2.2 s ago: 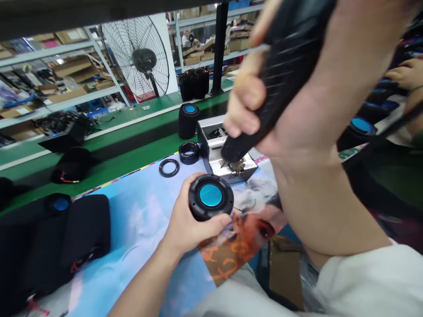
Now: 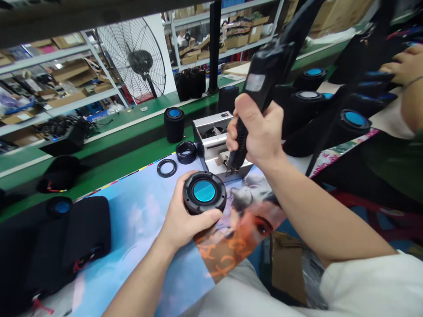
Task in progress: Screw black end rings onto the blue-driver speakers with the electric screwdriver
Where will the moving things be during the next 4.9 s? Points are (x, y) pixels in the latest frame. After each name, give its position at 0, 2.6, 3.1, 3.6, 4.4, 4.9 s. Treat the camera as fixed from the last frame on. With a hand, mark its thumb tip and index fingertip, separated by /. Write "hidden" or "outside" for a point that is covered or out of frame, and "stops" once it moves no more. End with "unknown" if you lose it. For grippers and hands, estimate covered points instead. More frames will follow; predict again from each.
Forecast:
black electric screwdriver: (254, 101) hidden hidden (190, 74) (169, 173) (170, 181)
black speaker with blue driver: (204, 195) (110, 169) (69, 171) stops
black speaker with blue driver: (174, 124) (174, 124) (150, 115) (99, 183) (132, 226) (138, 227)
left hand: (224, 210)/(199, 174) (117, 156)/(112, 159) (168, 133)/(152, 119) (138, 187)/(101, 167) (170, 237)/(133, 201) (161, 255)/(144, 195)

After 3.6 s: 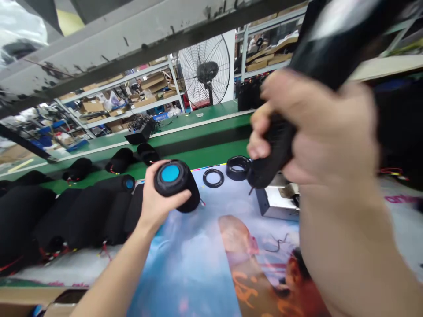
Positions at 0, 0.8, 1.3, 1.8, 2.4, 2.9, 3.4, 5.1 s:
black electric screwdriver: (301, 92) (214, 181) (215, 190) (196, 220) (201, 206) (200, 205) hidden hidden
black speaker with blue driver: (176, 184) (179, 225) (182, 229) (175, 228) (170, 227) (169, 226) (169, 224) (198, 213)
black end ring: (213, 178) hidden hidden hidden (176, 223) (175, 222) hidden (199, 210)
left hand: (190, 189)/(166, 163) (210, 251)/(182, 199) (200, 266)/(194, 199) (198, 261)/(192, 212) (190, 263)/(187, 200) (193, 257)/(177, 195) (202, 246)/(179, 198) (218, 226)/(200, 190)
right hand: (252, 80)/(254, 103) (208, 191)/(216, 181) (204, 198)/(211, 192) (185, 232)/(190, 201) (188, 240)/(183, 195) (184, 244)/(186, 193) unknown

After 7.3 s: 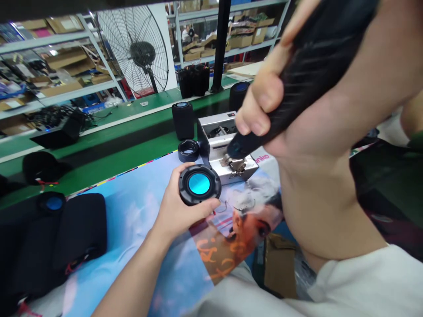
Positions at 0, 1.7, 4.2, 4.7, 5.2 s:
black speaker with blue driver: (200, 186) (189, 196) (122, 169) (110, 139) (110, 139)
black speaker with blue driver: (184, 120) (184, 120) (184, 120) (160, 127) (133, 163)
left hand: (219, 199)/(195, 167) (227, 205)/(197, 163) (144, 158)/(133, 157) (159, 122)/(147, 115) (154, 167)/(127, 151)

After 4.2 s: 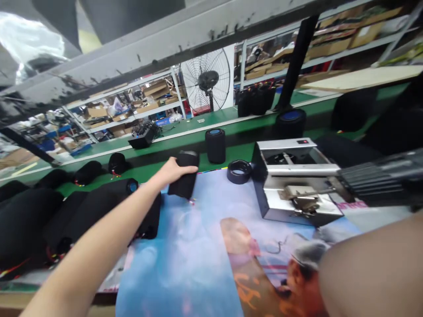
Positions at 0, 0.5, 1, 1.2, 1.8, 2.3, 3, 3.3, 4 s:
black electric screwdriver: hidden hidden hidden (230, 175) (226, 195) (223, 234) (242, 193) (246, 195) (226, 219)
black speaker with blue driver: (184, 174) (154, 161) stops
black speaker with blue driver: (215, 144) (213, 144) (194, 176) (192, 211) (195, 222) (184, 227) (189, 234) (191, 235) (196, 233)
black end ring: (239, 168) (239, 168) (239, 168) (239, 168) (239, 168) (239, 168) (232, 187) (225, 180) (206, 226)
left hand: (198, 168)/(189, 165) (214, 138)/(205, 131) (207, 178)/(188, 161) (209, 231)/(186, 195) (205, 250)/(190, 199) (184, 254)/(177, 207) (199, 267)/(183, 205) (199, 262)/(186, 209) (204, 273)/(190, 208)

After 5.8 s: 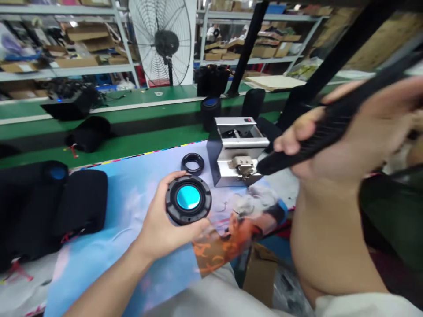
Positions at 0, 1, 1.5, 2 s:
black electric screwdriver: hidden hidden (304, 84) (369, 91)
black speaker with blue driver: (188, 200) (223, 193) stops
black end ring: (188, 197) (223, 191) stops
left hand: (206, 217)/(185, 176) (249, 217)/(220, 170) stops

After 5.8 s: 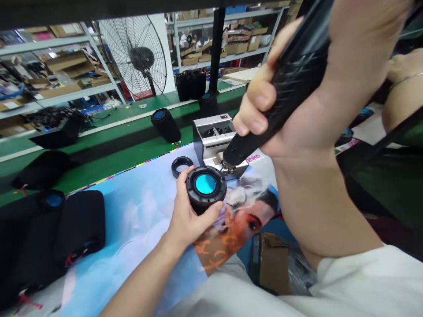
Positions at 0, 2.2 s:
black speaker with blue driver: (206, 189) (212, 197)
black end ring: (206, 185) (214, 192)
left hand: (221, 201)/(193, 168) (236, 227)/(203, 183)

